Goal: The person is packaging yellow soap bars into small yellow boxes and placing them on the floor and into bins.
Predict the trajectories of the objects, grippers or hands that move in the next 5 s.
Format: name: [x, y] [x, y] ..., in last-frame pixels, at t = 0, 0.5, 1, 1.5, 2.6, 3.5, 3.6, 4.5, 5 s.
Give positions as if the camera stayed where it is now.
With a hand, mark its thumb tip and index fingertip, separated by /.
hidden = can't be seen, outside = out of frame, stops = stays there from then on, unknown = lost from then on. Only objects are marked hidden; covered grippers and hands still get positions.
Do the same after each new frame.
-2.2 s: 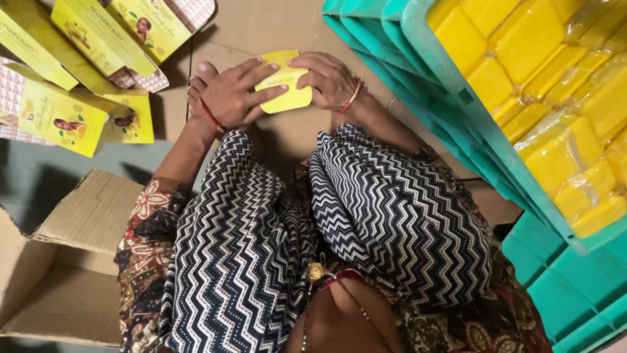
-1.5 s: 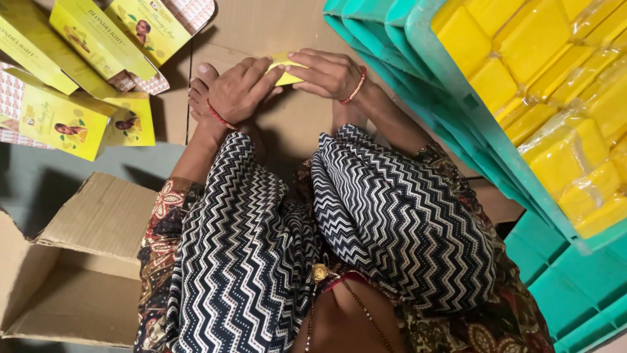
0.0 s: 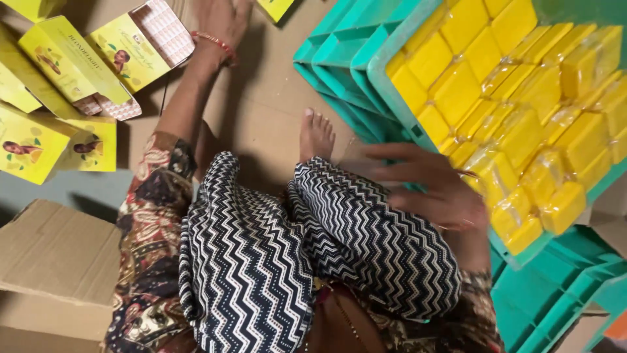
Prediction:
yellow soap box: [130, 52] [151, 68] [209, 71] [194, 78] [182, 82] [217, 77] [221, 68] [201, 13] [263, 72]
wrapped yellow soap bar: hidden [490, 193] [491, 183] [502, 176] outside [255, 15] [256, 1] outside [267, 73]
right hand: [396, 199]/[379, 167] [496, 145]/[514, 124] [483, 179]/[511, 156] [492, 175]/[518, 149] outside [263, 36]/[289, 2] [266, 27]/outside [248, 60]/outside [284, 85]/[279, 56]

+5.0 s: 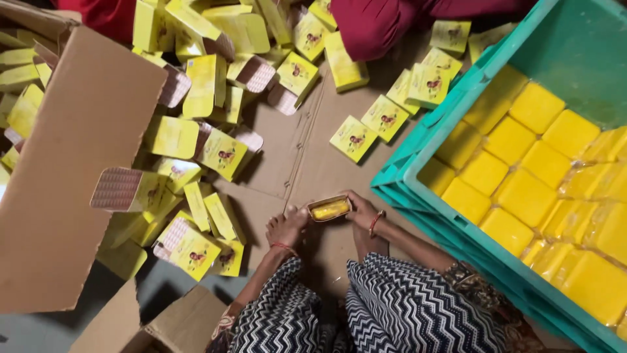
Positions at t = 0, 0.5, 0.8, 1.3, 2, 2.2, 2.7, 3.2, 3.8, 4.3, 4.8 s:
yellow soap box: [329, 209] [332, 219] [340, 225] [347, 228] [345, 229] [347, 228] [341, 232] [341, 230] [338, 227] [334, 218] [336, 217]
wrapped yellow soap bar: [330, 210] [337, 221] hidden hidden hidden hidden hidden hidden hidden hidden hidden
left hand: [308, 221]/[308, 212] [325, 227]/[316, 210] [336, 231]/[339, 215] [340, 245]/[343, 220] [336, 246]/[344, 227] [330, 240]/[347, 227] [323, 249]/[326, 233] [326, 252]/[338, 240] [319, 247]/[329, 233] [323, 234]/[324, 220] [330, 219]/[326, 206]
right hand: [346, 216]/[339, 196] [352, 226]/[346, 203] [349, 231]/[344, 220] [358, 243]/[349, 231] [364, 242]/[348, 238] [366, 239]/[349, 236] [363, 235]/[347, 232] [365, 235]/[347, 235] [351, 237]/[335, 236] [354, 226]/[331, 221] [347, 215]/[332, 206]

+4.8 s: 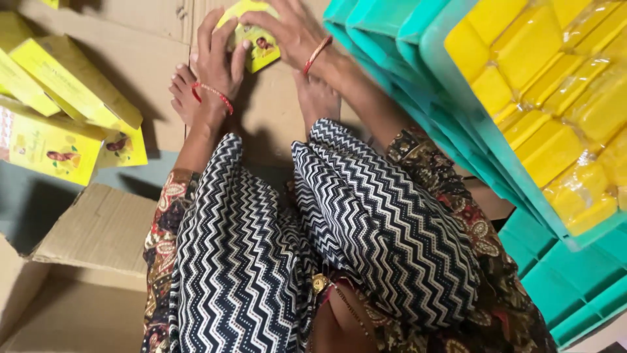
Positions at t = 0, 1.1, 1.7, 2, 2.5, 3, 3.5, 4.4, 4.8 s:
yellow soap box: [252, 37] outside stops
yellow soap box: [78, 83] [78, 83] [98, 79] [114, 88] [192, 3] outside [254, 85] [260, 32] [276, 43]
wrapped yellow soap bar: hidden hidden outside outside [344, 69] [267, 1] [257, 49] [263, 33] [280, 52]
left hand: [243, 43]/[232, 18] [81, 143]/[3, 155] [103, 106]/[15, 101] [89, 105]/[31, 90] [168, 63]/[156, 30] [202, 37]/outside [228, 88]/[229, 62] [232, 58]/[234, 23] [257, 70]/[241, 31]
right hand: [269, 32]/[243, 17] [519, 84]/[574, 14] outside outside [381, 104]/outside [289, 35]/outside [315, 52]/outside [276, 46]/outside [306, 39]/[299, 7]

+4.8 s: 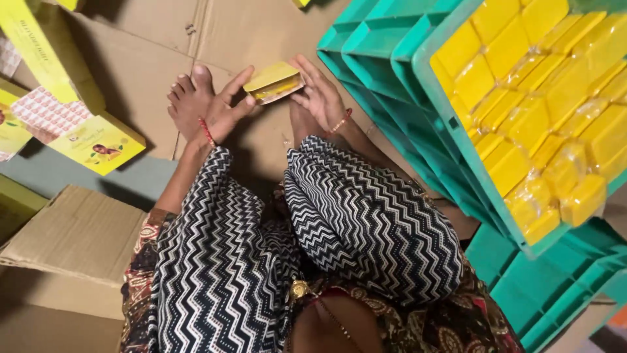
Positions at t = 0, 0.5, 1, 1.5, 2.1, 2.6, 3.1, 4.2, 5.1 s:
yellow soap box: [274, 83] [273, 90] [276, 92] [269, 97] [272, 91] outside outside stops
yellow soap box: [98, 143] [98, 143] [98, 143] [98, 143] [98, 143] [98, 143] [79, 193] [134, 147] [185, 104]
left hand: [256, 103]/[246, 70] [260, 109]/[267, 82] [270, 122]/[275, 91] [260, 112]/[274, 95] [239, 109]/[280, 97] outside [105, 160]/[39, 150] [165, 89]/[152, 87] [222, 142]/[190, 98]
right hand: [301, 83]/[296, 57] [285, 93]/[279, 81] [291, 109]/[278, 84] [283, 109]/[279, 90] [289, 99]/[273, 74] [346, 203]/[320, 152] [550, 176]/[605, 157] outside [298, 104]/[299, 97]

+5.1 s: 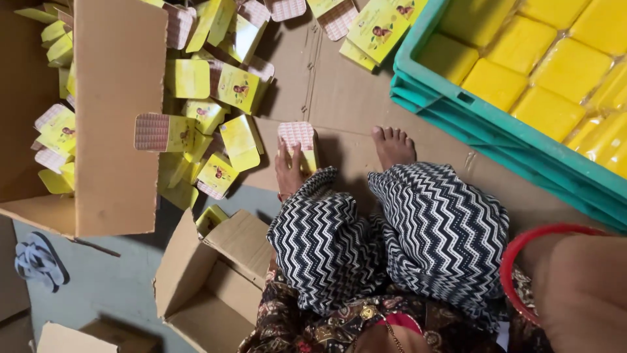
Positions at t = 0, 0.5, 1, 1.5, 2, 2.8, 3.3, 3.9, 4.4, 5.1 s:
yellow soap box: [300, 151] [325, 162] [325, 162] [325, 162] [325, 162] [325, 162] [325, 162] [296, 143] [314, 139] [310, 117]
left hand: [323, 175]/[300, 145] [303, 159]/[287, 156] [322, 237]/[308, 238] [233, 231]/[227, 230] [290, 282]/[287, 278] outside [283, 125]/[274, 97] [330, 161]/[306, 121] [335, 164]/[312, 126] [322, 150]/[298, 99]
right hand: [380, 139]/[381, 133] [389, 135]/[390, 129] [386, 135]/[386, 129] [396, 134]/[394, 126] [422, 159]/[419, 145] [454, 199]/[453, 162] [377, 162]/[372, 129] [385, 144]/[385, 137] outside outside

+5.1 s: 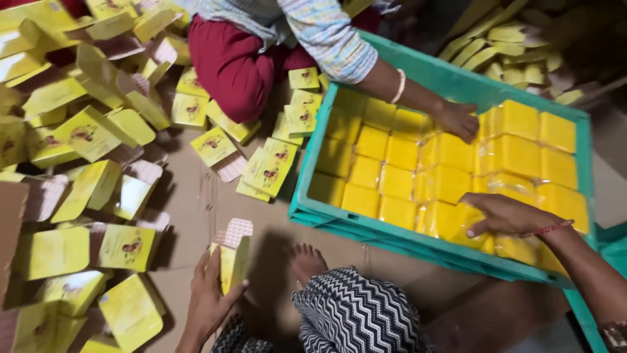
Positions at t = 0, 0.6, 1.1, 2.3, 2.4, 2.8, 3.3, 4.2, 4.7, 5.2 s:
yellow soap box: [230, 262] [211, 260] [210, 280] [268, 247] [269, 251] [269, 257] [271, 256] stops
wrapped yellow soap bar: [468, 226] [283, 212] [264, 246] [274, 255] [275, 259] [282, 267] hidden hidden hidden hidden
left hand: [245, 285]/[215, 248] [244, 296]/[215, 258] [250, 310]/[228, 270] [251, 267]/[243, 253] [255, 271]/[251, 259] [271, 270]/[262, 258] [276, 272]/[272, 256] [284, 280]/[282, 257] [282, 276]/[282, 255] [271, 278]/[291, 263]
right hand: [469, 236]/[461, 204] [297, 207]/[305, 167] [270, 233]/[272, 213] [286, 262]/[275, 243] [291, 263]/[274, 243] [294, 255]/[288, 243] [292, 264]/[286, 242] [298, 272]/[289, 255] [299, 261]/[287, 260] [304, 253]/[286, 262]

